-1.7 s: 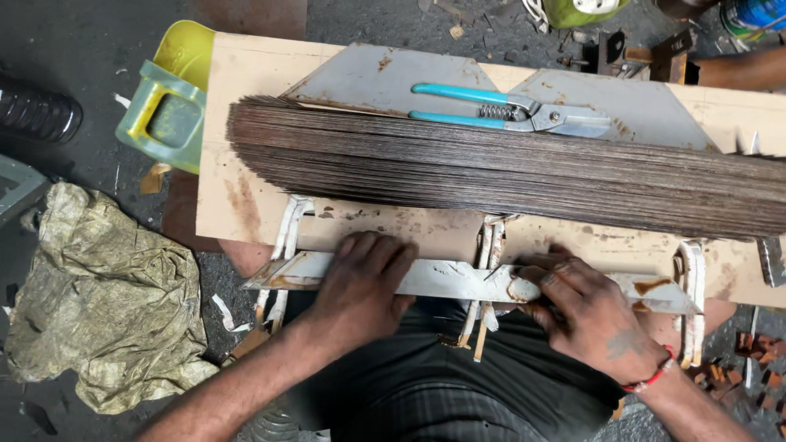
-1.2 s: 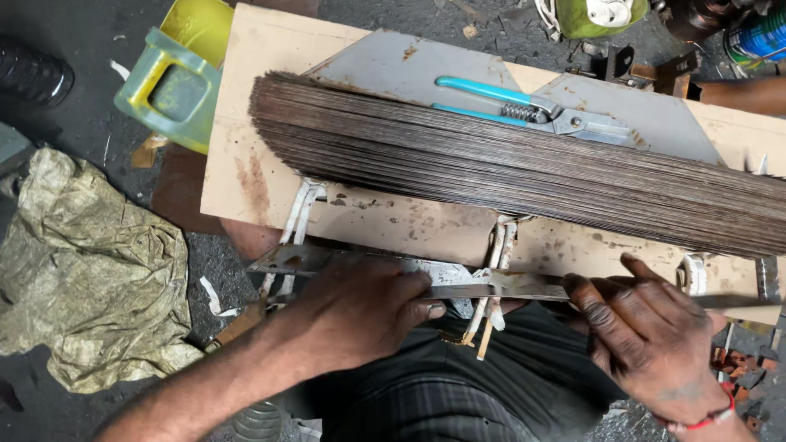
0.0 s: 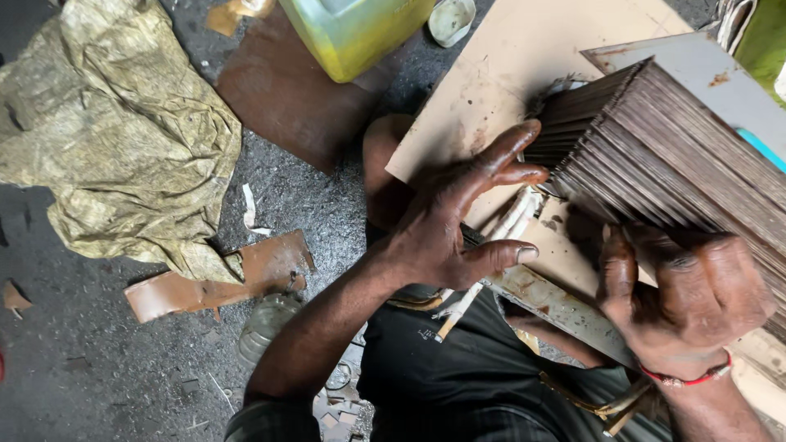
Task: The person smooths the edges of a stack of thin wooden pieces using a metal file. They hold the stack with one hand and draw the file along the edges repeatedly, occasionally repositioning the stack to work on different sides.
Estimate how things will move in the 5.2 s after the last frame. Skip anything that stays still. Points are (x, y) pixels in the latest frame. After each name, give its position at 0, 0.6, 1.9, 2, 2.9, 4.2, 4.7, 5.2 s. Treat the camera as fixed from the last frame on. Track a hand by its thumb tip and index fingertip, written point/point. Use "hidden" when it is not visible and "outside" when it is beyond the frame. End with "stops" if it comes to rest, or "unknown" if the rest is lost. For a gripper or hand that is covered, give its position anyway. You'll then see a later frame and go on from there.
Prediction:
thin notched metal strip: (725, 282) (706, 264) (692, 306) (689, 305) (671, 307) (682, 299) (672, 299) (686, 303)
left hand: (523, 250)/(507, 129) (529, 266)/(496, 132) (518, 178)/(508, 165) (514, 177)/(500, 162) (494, 185)/(473, 167) (508, 176)/(490, 154) (504, 176)/(482, 160) (571, 276)/(610, 253)
right hand: (623, 251)/(640, 235) (609, 232)/(622, 216) (739, 375)/outside (728, 375)/(777, 387) (707, 363)/(777, 388) (713, 371)/(747, 357) (702, 371)/(724, 351) (767, 391)/(774, 382)

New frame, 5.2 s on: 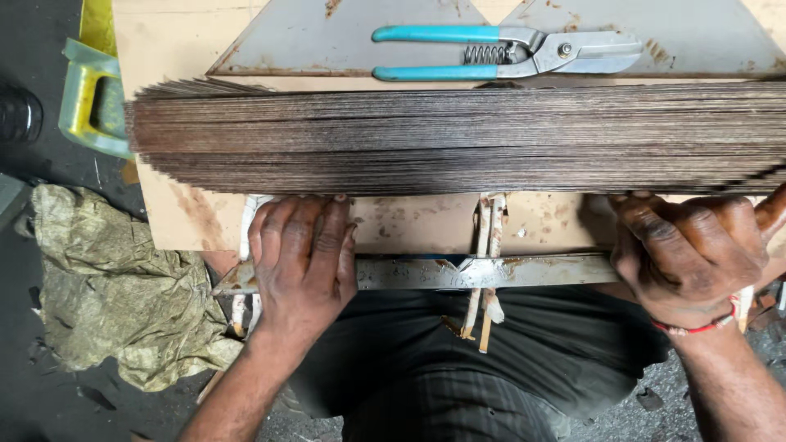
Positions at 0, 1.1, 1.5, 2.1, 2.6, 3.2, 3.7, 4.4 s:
thin notched metal strip: (461, 273) (456, 270) (463, 271) (481, 364) (492, 373) (516, 264) (573, 213) (593, 222)
left hand: (346, 234)/(342, 201) (400, 278)/(422, 253) (415, 278)/(464, 260) (430, 395)/(466, 346) (470, 400)/(481, 350) (470, 272)/(498, 254) (586, 248)/(630, 227) (702, 206)/(719, 205)
right hand: (632, 217)/(621, 206) (521, 293)/(479, 266) (539, 313)/(482, 245) (520, 381)/(498, 346) (506, 380)/(508, 344) (719, 314)/(729, 288) (745, 241)/(745, 239) (738, 231)/(760, 208)

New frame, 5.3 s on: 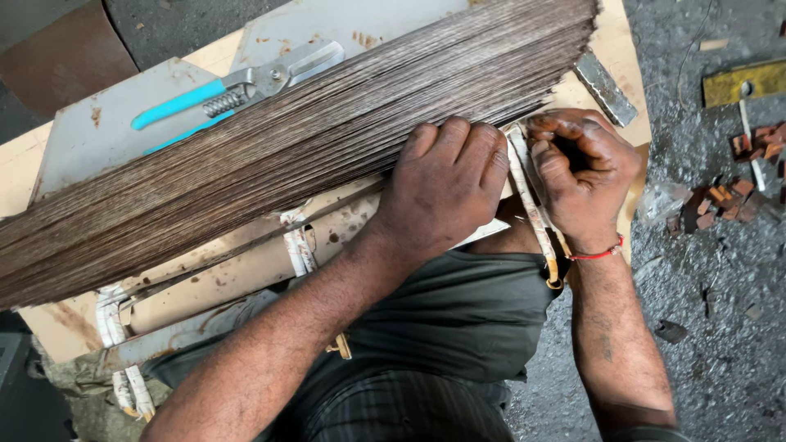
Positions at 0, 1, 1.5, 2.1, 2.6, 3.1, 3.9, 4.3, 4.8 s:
thin notched metal strip: (325, 211) (302, 205) (306, 208) (310, 204) (296, 205) (283, 213) hidden hidden hidden
thin notched metal strip: (276, 301) (276, 301) (276, 301) (276, 301) (276, 301) (276, 301) (273, 294) (230, 322) (229, 265)
left hand: (488, 161)/(489, 141) (270, 235)/(263, 239) (277, 222)/(276, 225) (280, 226)/(277, 228) (210, 274)/(207, 254) (155, 297)/(160, 276) (240, 329)/(235, 312) (192, 339)/(212, 335) (114, 337)/(105, 329)
right hand: (545, 144)/(541, 133) (468, 178)/(465, 153) (464, 167)/(460, 148) (469, 156)/(463, 145) (475, 155)/(469, 145) (468, 162)/(462, 149) (425, 272)/(398, 236) (369, 287)/(334, 245) (397, 204)/(383, 188)

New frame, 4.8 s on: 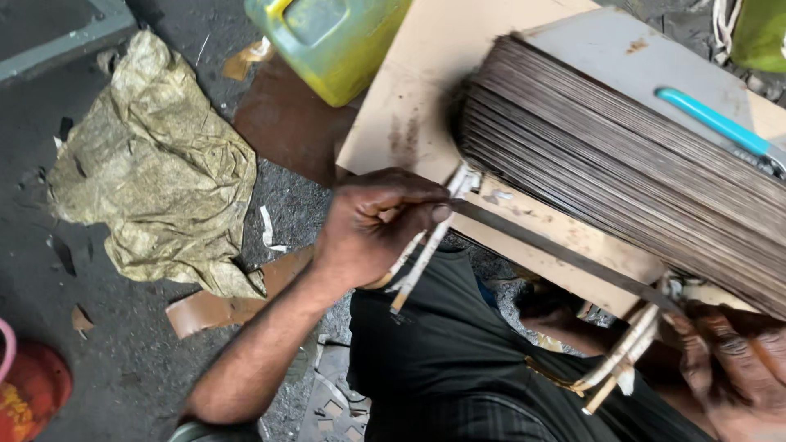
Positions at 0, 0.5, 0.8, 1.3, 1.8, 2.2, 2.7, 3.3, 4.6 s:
thin notched metal strip: (639, 290) (609, 271) (624, 251) (619, 265) (625, 244) (634, 229) (632, 223) (625, 237) (642, 264)
left hand: (441, 217)/(445, 205) (465, 201)/(462, 174) (497, 180)/(474, 147) (503, 183)/(471, 148) (494, 188)/(456, 183) (473, 249)/(452, 240) (468, 277)/(448, 249) (471, 268)/(451, 239) (494, 196)/(496, 206)
right hand: (691, 334)/(702, 316) (537, 239)/(537, 219) (550, 227)/(552, 201) (544, 233)/(546, 215) (543, 228)/(541, 207) (547, 221)/(543, 202) (541, 214)/(535, 190) (527, 209)/(516, 183) (718, 325)/(745, 325)

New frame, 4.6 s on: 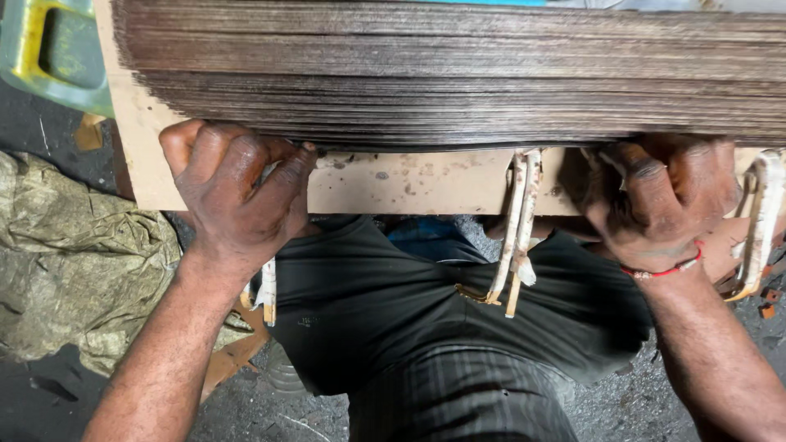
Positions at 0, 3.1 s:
left hand: (303, 155)/(310, 164) (342, 128)/(348, 65)
right hand: (599, 165)/(616, 153) outside

